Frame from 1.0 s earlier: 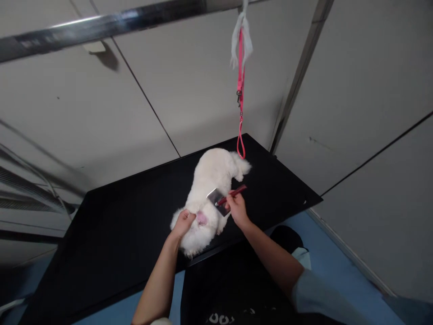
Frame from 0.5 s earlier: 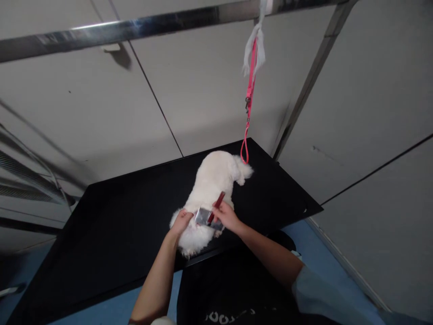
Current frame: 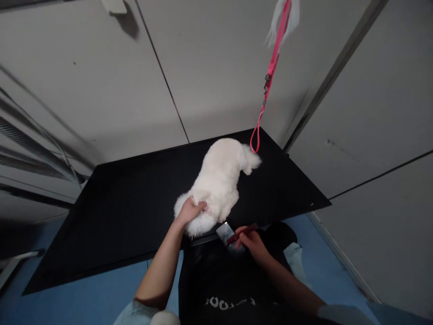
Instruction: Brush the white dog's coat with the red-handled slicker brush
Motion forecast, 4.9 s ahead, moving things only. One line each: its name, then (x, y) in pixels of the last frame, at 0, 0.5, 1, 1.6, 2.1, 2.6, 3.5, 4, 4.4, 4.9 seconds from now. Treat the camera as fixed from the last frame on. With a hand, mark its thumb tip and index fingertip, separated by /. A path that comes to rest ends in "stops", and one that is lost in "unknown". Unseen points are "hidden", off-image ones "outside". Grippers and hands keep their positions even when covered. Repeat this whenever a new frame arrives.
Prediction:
red-handled slicker brush: (232, 237) (201, 245) (202, 244) (199, 266) (198, 247) (196, 250) (201, 240) (220, 244) (234, 194) (223, 201)
left hand: (206, 203)/(204, 201) (198, 204)/(198, 200) (197, 207)/(197, 202) (195, 209)/(195, 203) (195, 209)/(194, 203) (194, 209)/(193, 207) (192, 205)/(190, 206) (197, 200)/(195, 204) (202, 206)/(202, 202) (204, 208)/(205, 199)
right hand: (239, 233)/(236, 234) (198, 253)/(199, 249) (202, 251)/(200, 246) (198, 272)/(199, 268) (198, 264)/(200, 260) (194, 264)/(195, 261) (201, 260)/(199, 262) (218, 270)/(212, 251) (228, 199)/(228, 198) (227, 196)/(229, 197)

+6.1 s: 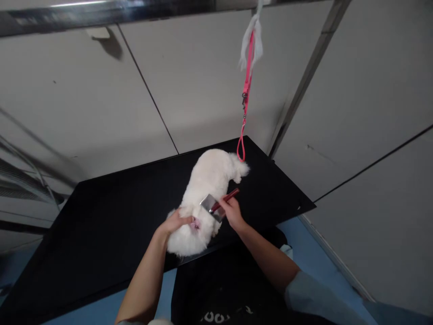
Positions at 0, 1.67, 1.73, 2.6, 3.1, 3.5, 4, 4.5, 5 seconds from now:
red-handled slicker brush: (217, 205) (211, 280) (205, 265) (206, 266) (228, 224) (201, 222) (203, 214) stops
left hand: (195, 220)/(196, 212) (184, 228)/(184, 223) (184, 227)/(184, 223) (180, 228)/(179, 222) (202, 233)/(204, 234) (181, 245)/(182, 248) (174, 240)/(172, 250) (172, 236)/(170, 247) (171, 235)/(169, 244)
right hand: (216, 203)/(218, 206) (208, 282)/(206, 282) (206, 275)/(203, 275) (206, 288)/(206, 289) (228, 225)/(227, 223) (205, 217)/(206, 215) (205, 212)/(206, 211) (202, 213)/(204, 212) (202, 216)/(204, 214)

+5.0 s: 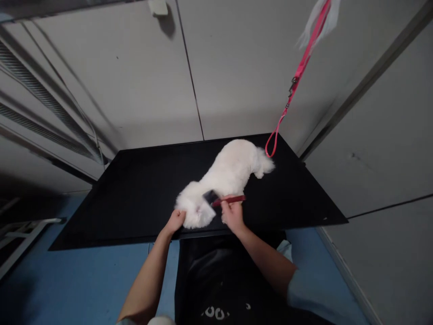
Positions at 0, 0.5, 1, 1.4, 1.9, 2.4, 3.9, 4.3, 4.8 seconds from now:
red-handled slicker brush: (220, 200) (217, 199) (221, 199) (242, 202) (202, 234) (200, 242) (204, 235) (202, 249) (205, 229)
left hand: (188, 211)/(186, 218) (188, 208)/(186, 216) (191, 211)/(189, 212) (191, 200)/(193, 199) (191, 203)/(193, 204) (190, 203)/(192, 206) (197, 203)/(195, 209) (196, 205)/(194, 212) (199, 204)/(198, 204)
right hand: (221, 199)/(222, 199) (221, 198)/(223, 198) (221, 201)/(222, 201) (244, 205)/(244, 205) (200, 241)/(197, 241) (197, 248)/(195, 247) (200, 249)/(195, 251) (198, 252)/(193, 255) (203, 251)/(196, 252)

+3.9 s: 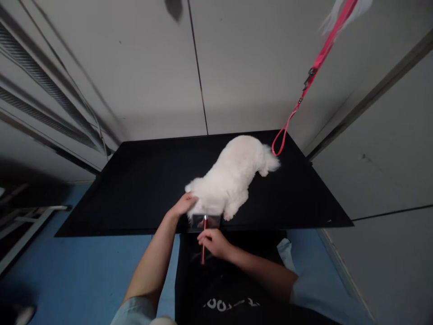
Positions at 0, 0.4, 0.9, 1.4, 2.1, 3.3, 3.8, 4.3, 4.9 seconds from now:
red-handled slicker brush: (205, 230) (203, 244) (207, 225) (208, 235) (218, 223) (219, 239) (222, 240) (216, 260) (203, 250)
left hand: (200, 199)/(198, 204) (199, 200)/(196, 207) (202, 199)/(201, 199) (199, 202)/(198, 204) (199, 212)/(203, 217) (213, 213)/(215, 210) (210, 213)/(213, 211) unknown
right hand: (201, 243)/(196, 245) (199, 247)/(194, 249) (204, 246)/(197, 246) (208, 252)/(202, 255) (218, 242)/(212, 245) (220, 256)/(214, 257) (221, 251)/(217, 253) (220, 262)/(216, 265) (205, 246)/(201, 247)

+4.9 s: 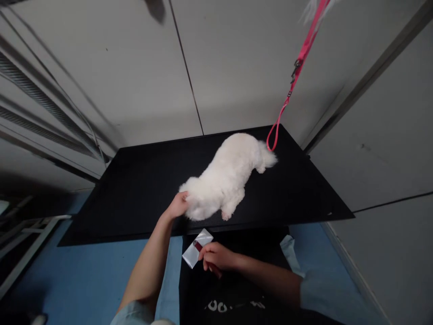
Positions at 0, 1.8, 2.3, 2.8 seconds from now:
red-handled slicker brush: (201, 250) (214, 224) (219, 209) (220, 229)
left hand: (194, 201)/(198, 200) (216, 180)/(213, 186) (221, 183)/(215, 177) (218, 179)/(211, 174)
right hand: (203, 246)/(199, 247) (213, 227)/(214, 228) (215, 220)/(215, 222) (216, 241)/(215, 232)

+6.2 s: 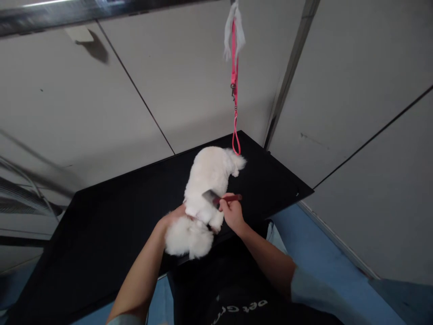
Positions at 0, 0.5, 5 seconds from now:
red-handled slicker brush: (218, 200) (207, 212) (231, 203)
small white dog: (205, 190) (204, 191) (210, 198)
left hand: (196, 220)/(200, 204) (197, 219)/(201, 201) (211, 237)/(202, 209)
right hand: (217, 203)/(218, 203) (215, 202)/(216, 204) (239, 195)/(238, 200)

